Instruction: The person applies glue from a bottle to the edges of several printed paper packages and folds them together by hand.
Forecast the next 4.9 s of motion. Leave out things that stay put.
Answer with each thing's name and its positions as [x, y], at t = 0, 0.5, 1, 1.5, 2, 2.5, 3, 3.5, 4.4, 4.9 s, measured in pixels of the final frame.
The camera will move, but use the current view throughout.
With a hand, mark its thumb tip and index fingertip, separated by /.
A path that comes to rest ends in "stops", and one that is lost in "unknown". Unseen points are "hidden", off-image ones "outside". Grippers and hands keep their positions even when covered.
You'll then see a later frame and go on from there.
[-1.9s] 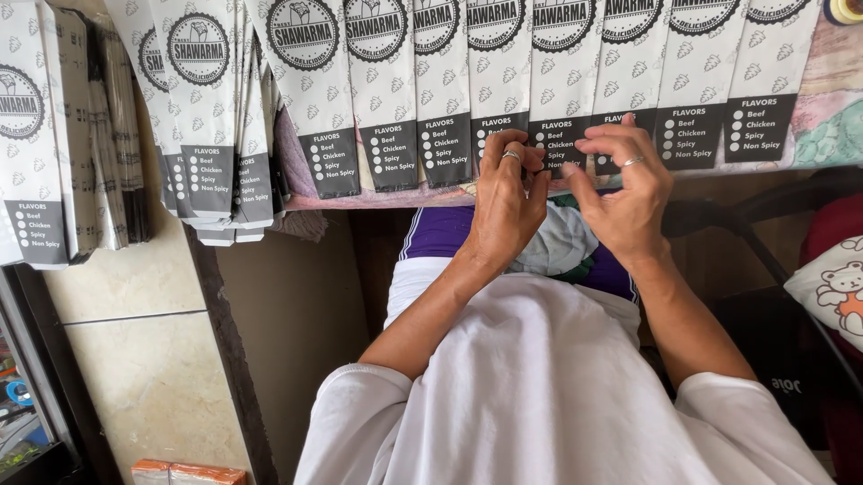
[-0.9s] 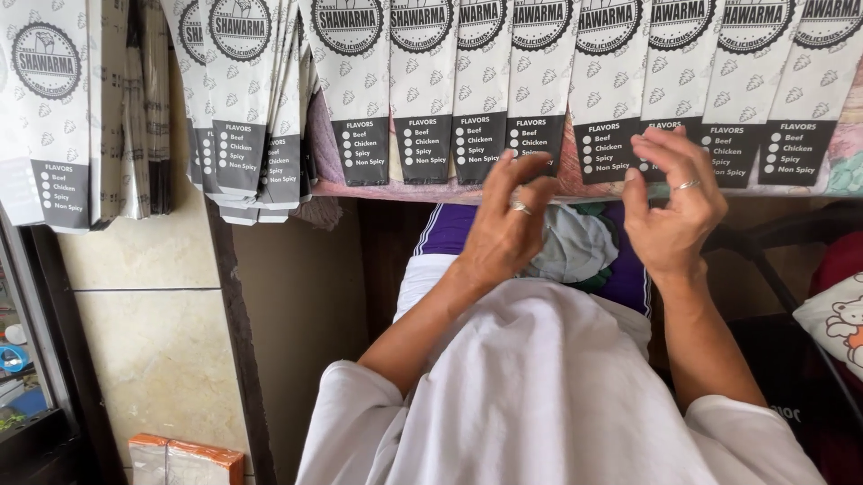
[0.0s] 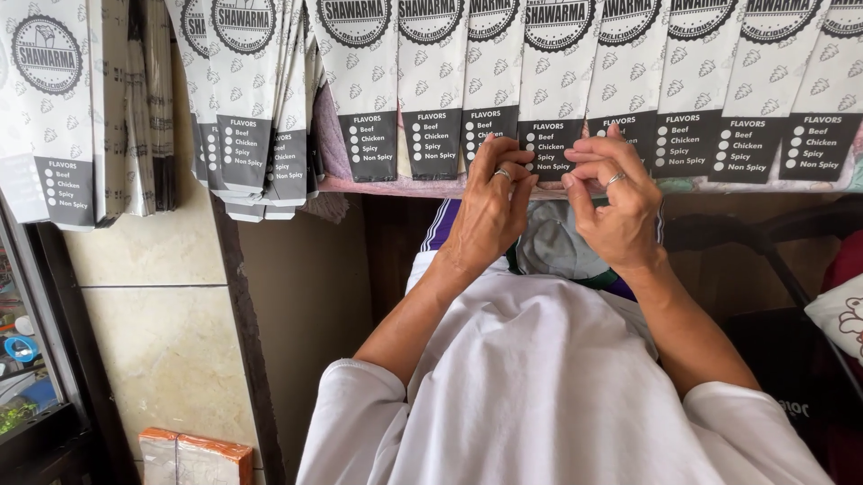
printed shawarma paper package: [494, 58] [494, 58] [494, 58] [489, 60] [490, 70] [491, 70] [490, 70] [489, 76] [480, 68] [480, 68]
left hand: [535, 173]/[525, 176] [522, 172]/[526, 163] [530, 169]/[535, 148] [476, 182]/[475, 167] [472, 185]/[467, 182] [473, 176]/[465, 167] [493, 173]/[468, 160] [456, 179]/[467, 171] [408, 185]/[407, 183] [409, 173]/[400, 176]
right hand: [563, 166]/[574, 177] [560, 161]/[571, 156] [559, 164]/[567, 158] [495, 180]/[495, 166] [501, 179]/[509, 182] [482, 168]/[499, 160] [498, 168]/[501, 162] [503, 172]/[508, 164] [432, 184]/[440, 183] [429, 170]/[439, 171]

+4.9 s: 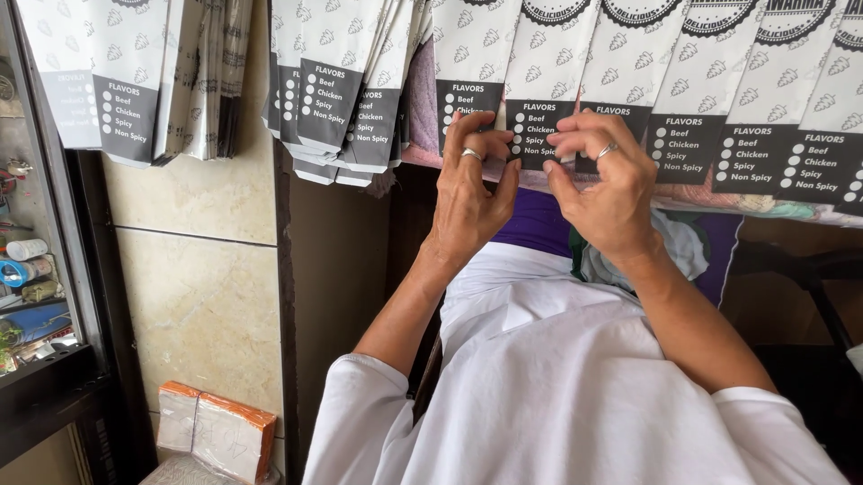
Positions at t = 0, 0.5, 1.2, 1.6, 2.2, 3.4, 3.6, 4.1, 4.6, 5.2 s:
printed shawarma paper package: [475, 28] [475, 28] [475, 28] [475, 28] [489, 31] [487, 36] [486, 36] [488, 35] [497, 26] [497, 26]
printed shawarma paper package: [549, 46] [550, 43] [551, 42] [574, 36] stops
left hand: [514, 155]/[507, 157] [539, 156]/[517, 138] [507, 153]/[508, 136] [458, 166]/[464, 149] [452, 167]/[449, 148] [448, 148]/[437, 135] [480, 152]/[446, 127] [455, 144]/[437, 131] [475, 175]/[485, 153] [625, 271]/[620, 256]
right hand: [543, 155]/[559, 158] [547, 154]/[553, 139] [550, 157]/[553, 143] [551, 155]/[545, 142] [474, 166]/[480, 157] [485, 153]/[494, 146] [481, 153]/[490, 144] [478, 155]/[495, 146] [541, 188]/[545, 162] [664, 276]/[667, 269]

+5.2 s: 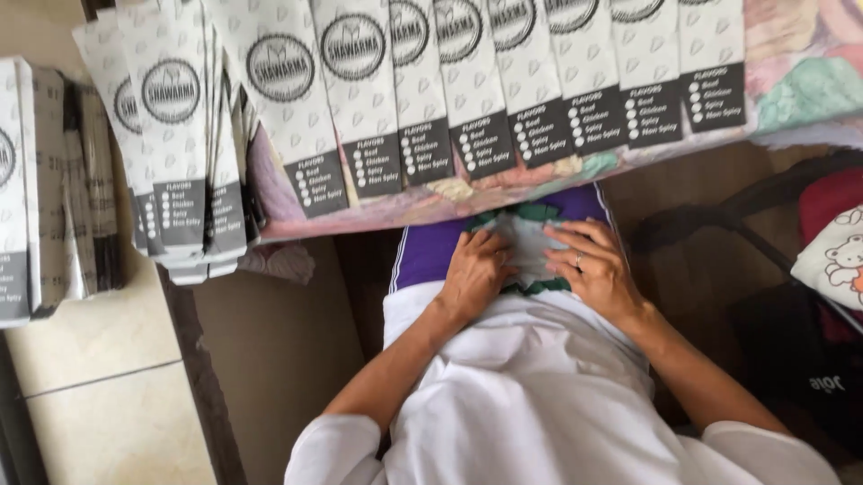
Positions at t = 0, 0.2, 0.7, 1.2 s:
left hand: [520, 271]/[509, 259] [507, 273]/[506, 265] [493, 276]/[509, 264] [504, 258]/[488, 268]
right hand: [545, 262]/[546, 254] [547, 269]/[551, 262] [563, 258]/[559, 238] [558, 252]/[578, 253]

